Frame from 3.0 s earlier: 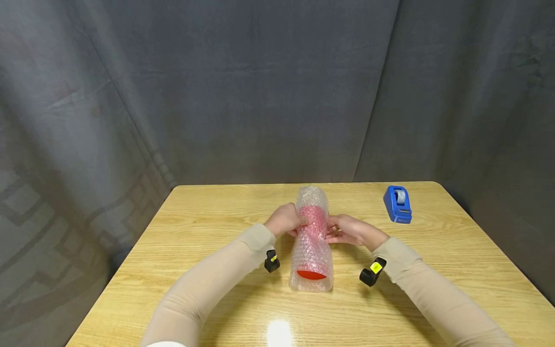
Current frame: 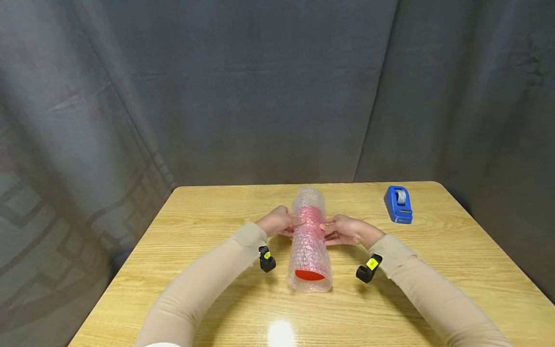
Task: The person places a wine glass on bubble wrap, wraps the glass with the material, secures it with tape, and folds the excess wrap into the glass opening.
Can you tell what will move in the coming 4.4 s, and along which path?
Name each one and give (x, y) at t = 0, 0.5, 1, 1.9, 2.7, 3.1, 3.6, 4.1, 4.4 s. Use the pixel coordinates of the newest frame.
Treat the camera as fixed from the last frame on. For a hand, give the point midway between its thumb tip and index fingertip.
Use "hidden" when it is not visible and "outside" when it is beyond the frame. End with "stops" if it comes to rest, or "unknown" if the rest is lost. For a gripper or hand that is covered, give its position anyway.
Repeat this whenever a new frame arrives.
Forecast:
left hand: (303, 223) (308, 225) (309, 224) (305, 226) (306, 227) (309, 226) (313, 224) stops

